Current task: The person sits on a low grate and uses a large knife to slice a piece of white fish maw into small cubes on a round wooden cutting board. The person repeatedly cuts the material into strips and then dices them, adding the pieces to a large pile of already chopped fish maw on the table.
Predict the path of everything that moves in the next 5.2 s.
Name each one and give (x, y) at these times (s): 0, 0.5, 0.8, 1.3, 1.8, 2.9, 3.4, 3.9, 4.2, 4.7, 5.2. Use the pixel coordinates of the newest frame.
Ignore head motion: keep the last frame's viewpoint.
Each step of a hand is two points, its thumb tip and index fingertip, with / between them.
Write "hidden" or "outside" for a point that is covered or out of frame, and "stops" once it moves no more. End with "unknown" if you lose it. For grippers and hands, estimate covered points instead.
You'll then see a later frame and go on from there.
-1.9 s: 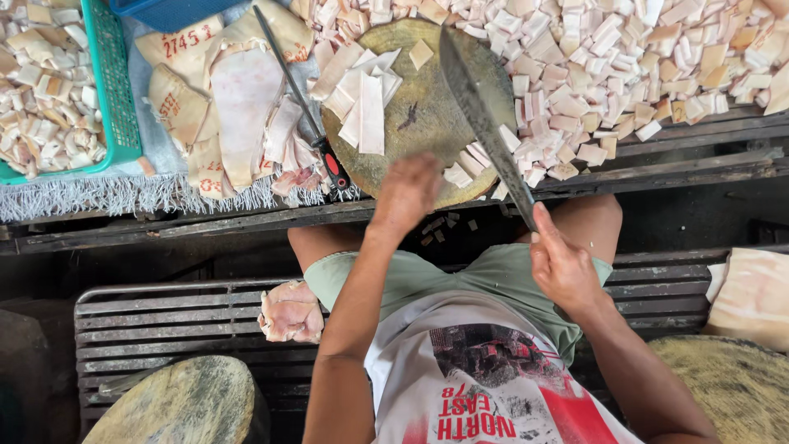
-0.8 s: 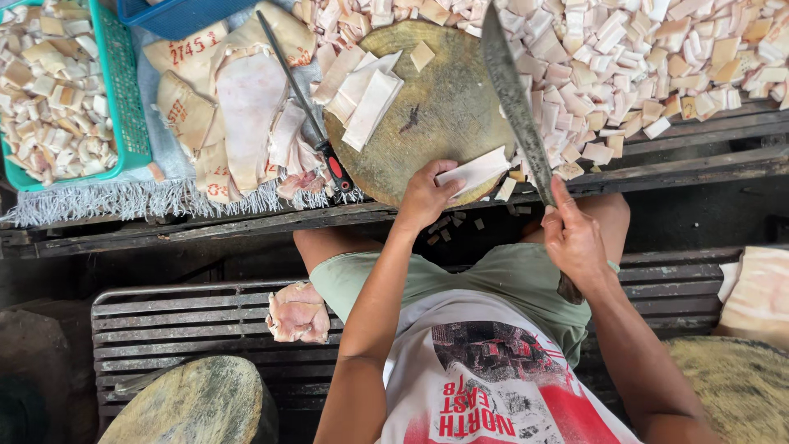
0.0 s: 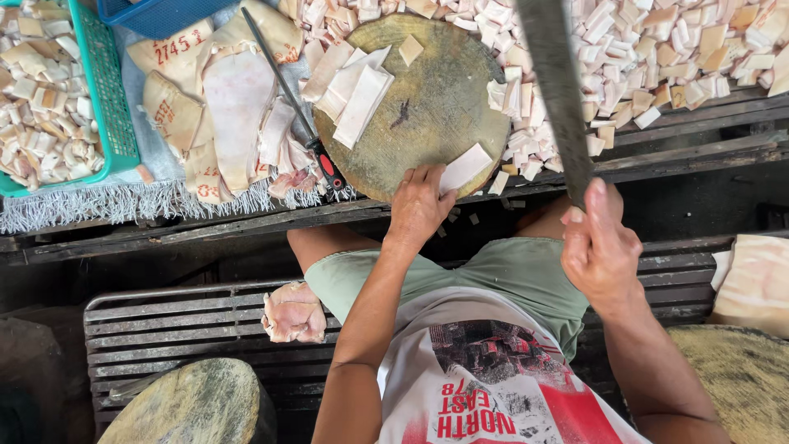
large machete-style knife: (558, 92) (537, 89) (467, 145) (457, 145) (450, 146) (497, 113) (577, 93) (547, 95) (474, 140) (470, 142) (463, 148)
white fish maw strip: (362, 106) (362, 106) (362, 106) (362, 106) (362, 106) (448, 153) (464, 173) (460, 172) (460, 176) stops
left hand: (451, 194)/(442, 167) (455, 189)/(445, 165) (458, 187)/(448, 164) (460, 187)/(448, 166) (454, 194)/(440, 169) (426, 176)/(424, 155) (435, 186)/(436, 174) (439, 184)/(439, 171) (442, 184)/(440, 175) (446, 182)/(443, 175) (452, 175)/(449, 172)
right hand: (583, 221)/(597, 188) (570, 218)/(583, 191) (525, 238)/(519, 197) (523, 241)/(512, 202) (519, 246)/(509, 204) (544, 208)/(542, 171) (584, 224)/(609, 193) (572, 222)/(589, 192) (532, 234)/(525, 191) (529, 233)/(523, 195) (527, 239)/(515, 201)

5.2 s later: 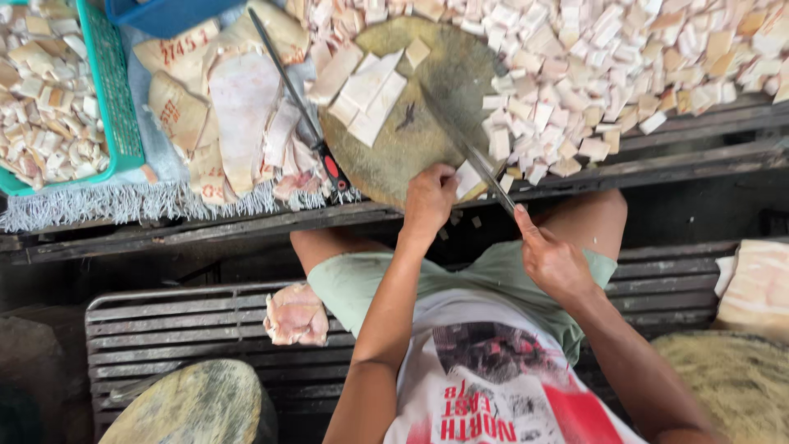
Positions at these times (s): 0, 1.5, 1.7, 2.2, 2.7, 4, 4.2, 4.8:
large machete-style knife: (469, 149) (498, 101) (499, 103) (596, 99) (583, 103) (464, 160) (523, 106) (471, 162)
white fish maw strip: (378, 109) (402, 104) (442, 143) (467, 176) (464, 183) (460, 186) (462, 181) (452, 188)
left hand: (457, 176)/(453, 173) (399, 138)/(376, 119) (426, 171)/(417, 145) (440, 214)/(442, 180) (428, 215)/(440, 196) (440, 203)/(448, 185) (438, 206)/(448, 188) (392, 163)/(397, 151)
right hand: (530, 242)/(519, 203) (561, 189)/(553, 155) (556, 193)/(549, 156) (594, 223)/(620, 194) (590, 236)/(613, 205) (530, 252)/(520, 212) (572, 239)/(582, 208) (546, 264)/(541, 224)

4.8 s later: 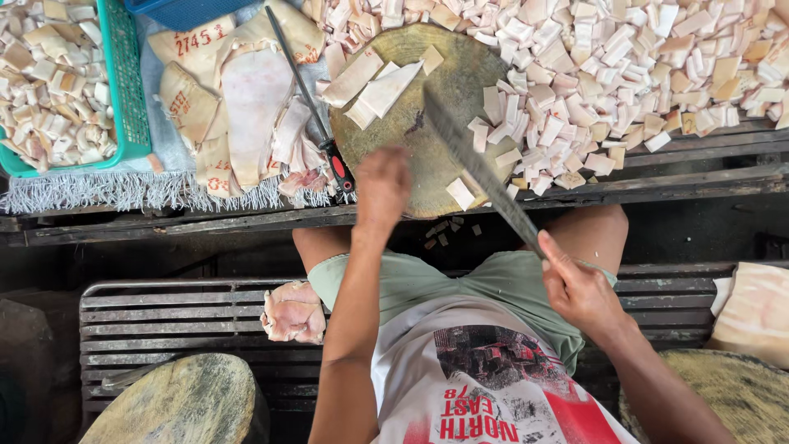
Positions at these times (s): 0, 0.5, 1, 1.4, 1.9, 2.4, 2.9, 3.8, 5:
large machete-style knife: (480, 169) (492, 120) (497, 111) (503, 117) (514, 125) (514, 149) (553, 98) (555, 110) (498, 135)
pointed white fish maw strip: (390, 89) (400, 82) (457, 161) (382, 111) (452, 127) (471, 181) (472, 173) (469, 175) hidden
rectangular white fish maw strip: (366, 109) (406, 131) (445, 154) (384, 125) (384, 125) (384, 125) (384, 125) (384, 125) (466, 172)
left hand: (402, 166)/(407, 154) (404, 111)/(380, 77) (436, 171)/(437, 157) (391, 131)/(391, 118) (435, 156)/(445, 137) (436, 207)/(447, 186) (442, 195)/(456, 178) (444, 195)/(457, 178) (454, 193)/(447, 166)
right hand: (549, 273)/(546, 233) (560, 207)/(553, 173) (552, 204)/(548, 168) (551, 219)/(552, 182) (552, 226)/(553, 187) (551, 248)/(554, 211) (562, 236)/(583, 210) (582, 253)/(603, 223) (549, 230)/(545, 192)

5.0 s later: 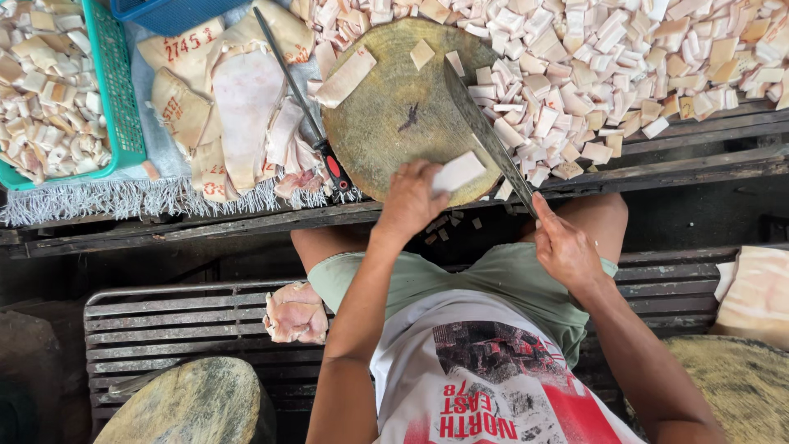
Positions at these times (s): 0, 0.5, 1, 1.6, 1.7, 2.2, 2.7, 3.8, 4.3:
large machete-style knife: (487, 136) (471, 154) (470, 151) (462, 149) (468, 151) (453, 168) (451, 194) (485, 123) (490, 116)
pinkish fish maw strip: (345, 76) (345, 76) (345, 76) (345, 76) (345, 76) (345, 76) (345, 76) (466, 182) (462, 190)
left hand: (445, 195)/(437, 168) (425, 220)/(427, 197) (422, 221)/(434, 201) (432, 209)/(446, 190) (431, 207)/(445, 188) (434, 206)/(445, 188) (358, 152)/(356, 138) (456, 195)/(446, 179) (439, 214)/(441, 185)
right hand: (541, 229)/(536, 191) (527, 253)/(520, 213) (524, 255)/(517, 218) (523, 257)/(515, 214) (531, 252)/(525, 210) (524, 268)/(516, 228) (537, 279)/(523, 244) (537, 225)/(534, 185) (548, 234)/(549, 196)

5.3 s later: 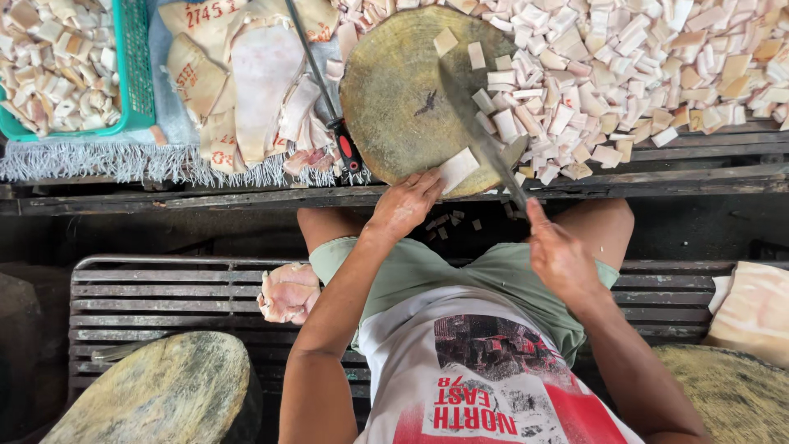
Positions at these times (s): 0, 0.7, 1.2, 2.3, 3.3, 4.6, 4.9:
large machete-style knife: (483, 138) (559, 100) (513, 99) (515, 63) (356, 8) (262, 32) (291, 12)
large tapered white fish maw sheet: (265, 84) (265, 84) (265, 84) (265, 84) (265, 84) (263, 60) (245, 42)
left hand: (429, 197)/(440, 179) (434, 197)/(442, 178) (437, 192)/(443, 179) (512, 134)/(480, 72) (320, 84)/(293, 58) (262, 93)/(253, 102) (218, 45)/(212, 32)
right hand: (537, 240)/(533, 197) (570, 239)/(592, 203) (554, 244)/(565, 206) (595, 133)/(582, 100) (401, 106)/(404, 64) (310, 112)/(309, 76) (348, 107)/(348, 69)

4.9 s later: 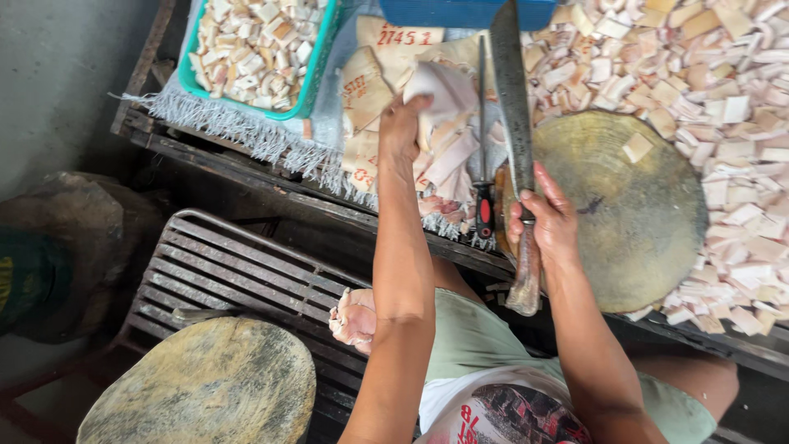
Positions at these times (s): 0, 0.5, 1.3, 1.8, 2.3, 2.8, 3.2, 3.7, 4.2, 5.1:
large machete-style knife: (513, 99) outside (652, 257) (625, 265) (662, 255) (646, 260) (706, 248) (647, 255) (691, 247) (636, 250)
large tapered white fish maw sheet: (439, 96) (700, 169) (636, 251) (639, 255) (634, 254) (635, 243) (583, 273) (584, 238) (619, 269) (605, 269)
broad squarish white fish maw piece: hidden hidden hidden hidden hidden hidden (671, 256) (695, 244) (726, 238) (726, 238)
left hand: (428, 97)/(425, 84) (630, 223)/(647, 212) (564, 298)/(582, 284) (566, 295)/(576, 284) (560, 298)/(568, 288) (552, 290)/(558, 280) (542, 299)/(552, 286) (550, 255)/(555, 242) (576, 302)/(587, 275) (567, 299)/(564, 278)
right hand: (525, 195)/(536, 161) (717, 322)/(762, 291) (668, 379)/(695, 345) (647, 388)/(658, 349) (679, 386)/(704, 357) (665, 399)/(680, 360) (684, 382)/(721, 362) (672, 369)/(684, 333) (683, 375)/(715, 342) (652, 380)/(668, 338)

